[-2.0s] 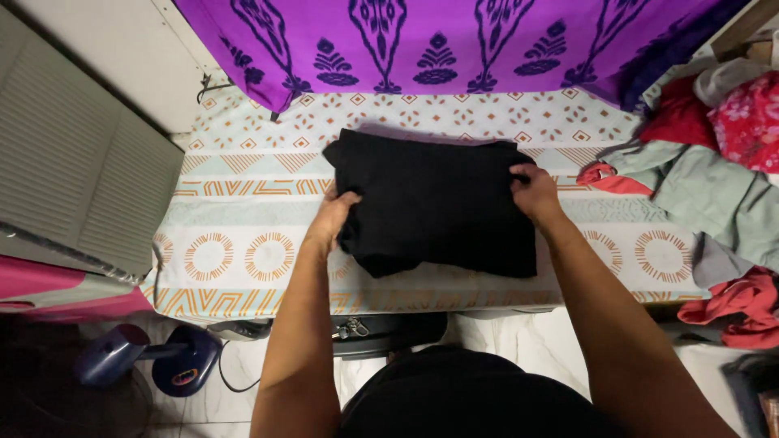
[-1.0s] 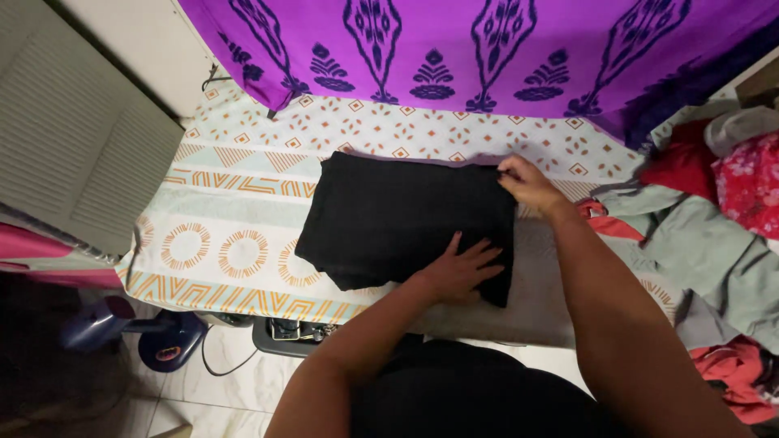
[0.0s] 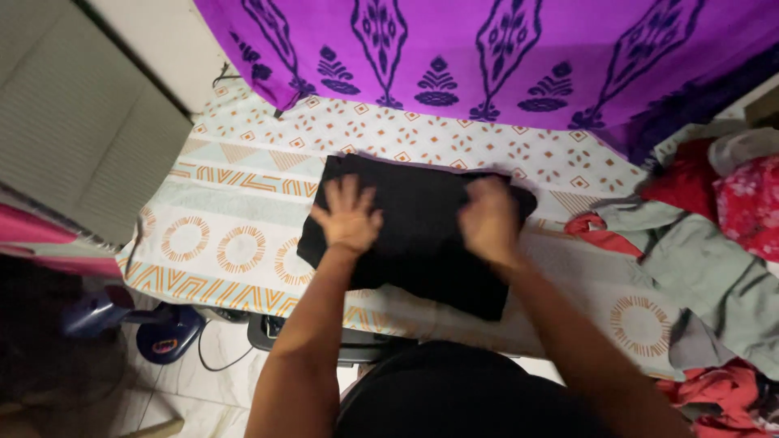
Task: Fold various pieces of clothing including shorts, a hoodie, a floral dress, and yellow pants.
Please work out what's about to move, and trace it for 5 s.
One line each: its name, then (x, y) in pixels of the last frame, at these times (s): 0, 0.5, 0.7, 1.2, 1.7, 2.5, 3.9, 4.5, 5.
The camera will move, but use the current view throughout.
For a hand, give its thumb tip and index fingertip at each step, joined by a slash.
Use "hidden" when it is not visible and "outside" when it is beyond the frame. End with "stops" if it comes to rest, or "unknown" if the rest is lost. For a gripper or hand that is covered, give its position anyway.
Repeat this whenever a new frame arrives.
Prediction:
black shorts: (416, 231) (423, 233) (422, 234) (432, 235) (441, 219) (443, 226) (447, 225) (447, 234) (428, 238)
left hand: (378, 216)/(369, 187) (336, 193)/(325, 178) (330, 194)/(316, 186) (370, 218)/(355, 207) (365, 181)/(367, 177) (336, 215)/(346, 208) (365, 221)/(347, 186) (414, 232)/(424, 211) (464, 270)/(462, 221)
right hand: (472, 209)/(482, 193) (490, 235)/(514, 209) (499, 232)/(522, 215) (493, 229)/(495, 213) (520, 204)/(517, 198) (556, 242)/(551, 234) (499, 299)/(499, 282) (532, 265)/(545, 244) (511, 234)/(503, 206)

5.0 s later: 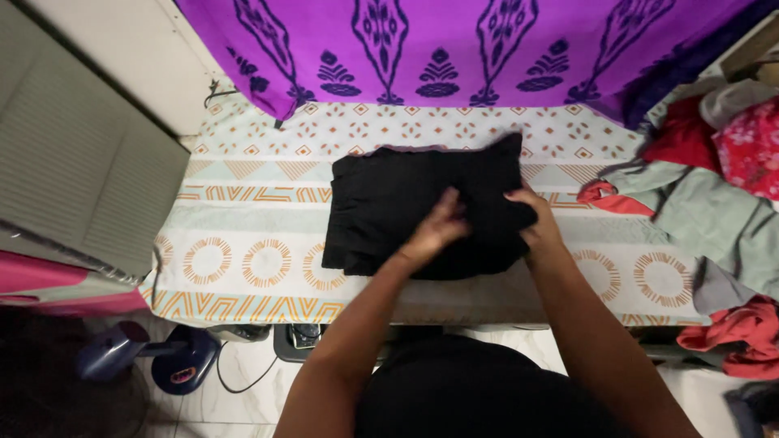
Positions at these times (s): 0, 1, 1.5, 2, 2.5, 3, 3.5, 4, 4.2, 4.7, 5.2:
black shorts: (428, 213) (383, 206) (379, 199) (412, 215) (591, 293) outside outside outside outside outside outside
left hand: (468, 238)/(458, 193) (346, 217)/(319, 174) (390, 202)/(361, 169) (391, 193)/(383, 196) (510, 243)/(509, 218) (757, 391)/(761, 362) outside outside outside outside outside
right hand: (508, 195)/(496, 171) (439, 188)/(433, 169) (399, 216)/(403, 183) (425, 213)/(421, 211) (580, 299)/(571, 268) outside outside outside outside outside outside

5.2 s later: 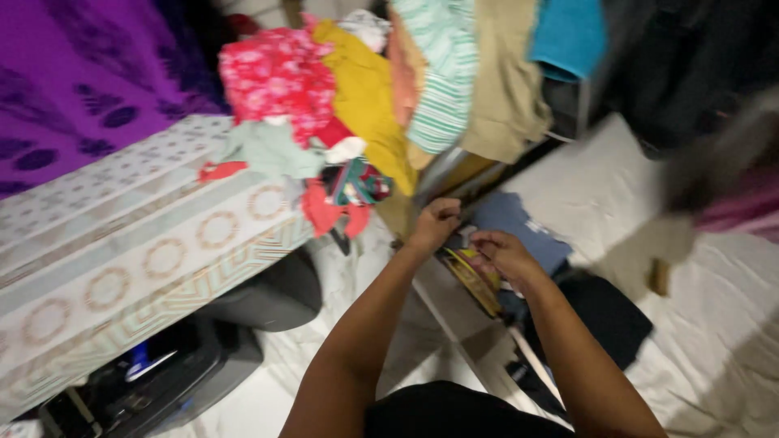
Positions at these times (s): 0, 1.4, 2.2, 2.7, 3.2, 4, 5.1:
red floral dress: (280, 79) (333, 131) (297, 159) (297, 181) (239, 266) (197, 255) (187, 266)
left hand: (458, 220)/(457, 205) (258, 174)/(261, 166) (154, 214)/(151, 214) (190, 211)/(189, 205) (203, 252)/(189, 233) (37, 237)/(29, 234) (88, 300)/(86, 297)
right hand: (480, 242)/(471, 239) (332, 114)/(341, 112) (207, 186)/(198, 182) (247, 157)/(250, 149) (209, 226)/(206, 220) (137, 186)/(124, 170) (154, 243)/(152, 236)

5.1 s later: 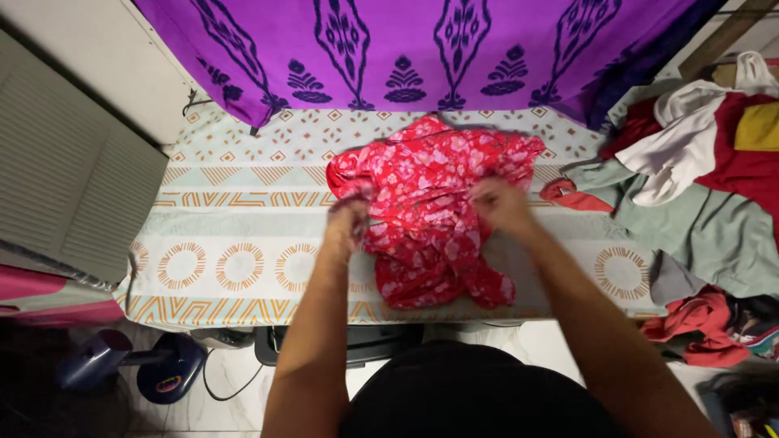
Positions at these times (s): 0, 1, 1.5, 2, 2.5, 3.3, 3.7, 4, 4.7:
red floral dress: (428, 207) (437, 198) (457, 186) (458, 199) (435, 172) (437, 211) (448, 216) (439, 167) (446, 192)
left hand: (359, 209)/(353, 202) (370, 168)/(384, 165) (374, 118)/(364, 68) (374, 145)/(372, 144) (310, 110)/(345, 96) (339, 148)/(355, 139) (399, 190)/(400, 178) (335, 107)/(367, 103) (351, 141)/(355, 131)
right hand: (476, 205)/(478, 196) (550, 100)/(544, 90) (588, 77)/(583, 70) (568, 139)/(570, 119) (530, 93)/(541, 65) (520, 144)/(522, 141) (524, 154)/(521, 149) (550, 104)/(533, 101) (614, 59)/(574, 72)

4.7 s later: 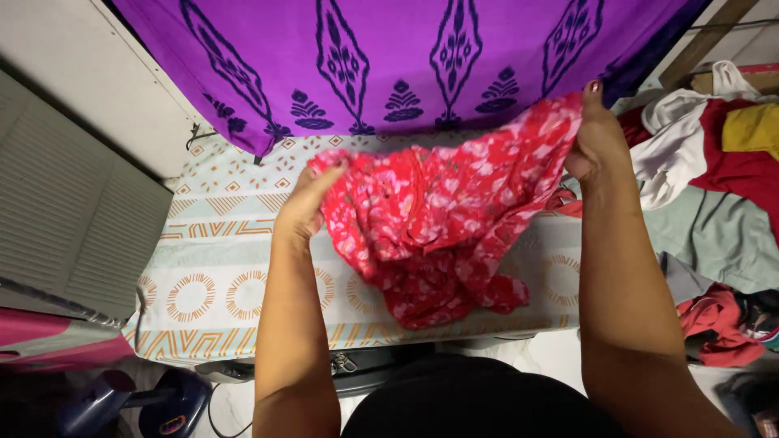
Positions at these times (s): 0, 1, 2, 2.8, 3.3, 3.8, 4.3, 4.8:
red floral dress: (438, 213) (428, 191) (374, 71) (375, 198) (407, 228) (404, 243) (396, 244) (405, 236)
left hand: (342, 167)/(345, 157) (303, 117)/(304, 108) (271, 121)/(247, 101) (393, 288)/(393, 272) (356, 237)/(325, 222) (342, 227)/(328, 232) (354, 249)/(335, 236) (393, 279)/(382, 263)
right hand: (593, 79)/(556, 92) (530, 110)/(524, 70) (584, 25)/outside (505, 195)/(509, 189) (472, 205)/(461, 191) (476, 197)/(480, 190) (493, 194)/(503, 169) (510, 179)/(516, 179)

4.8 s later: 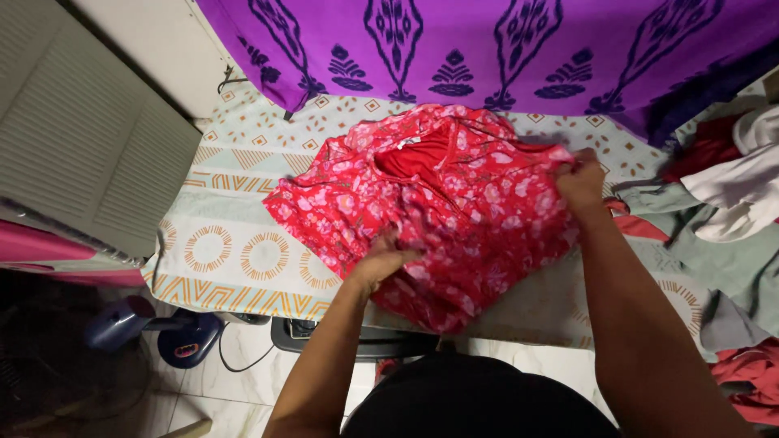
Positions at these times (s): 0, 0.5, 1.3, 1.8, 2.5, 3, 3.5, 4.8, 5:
red floral dress: (436, 213) (419, 213) (420, 209) (422, 205) (467, 197) (504, 206) (506, 195) (496, 244) (490, 253)
left hand: (420, 258)/(410, 239) (396, 239)/(377, 232) (347, 177)/(318, 155) (352, 219)/(306, 195) (351, 194)/(340, 201) (381, 157)/(365, 156) (415, 182)/(379, 155) (438, 173)/(406, 142) (427, 172)/(418, 141)
right hand: (559, 166)/(565, 166) (508, 156)/(509, 143) (448, 102)/(451, 92) (433, 240)/(430, 220) (486, 319)/(476, 289) (559, 299)/(547, 271) (552, 277)/(582, 266) (601, 215)/(613, 209) (579, 210)/(579, 202)

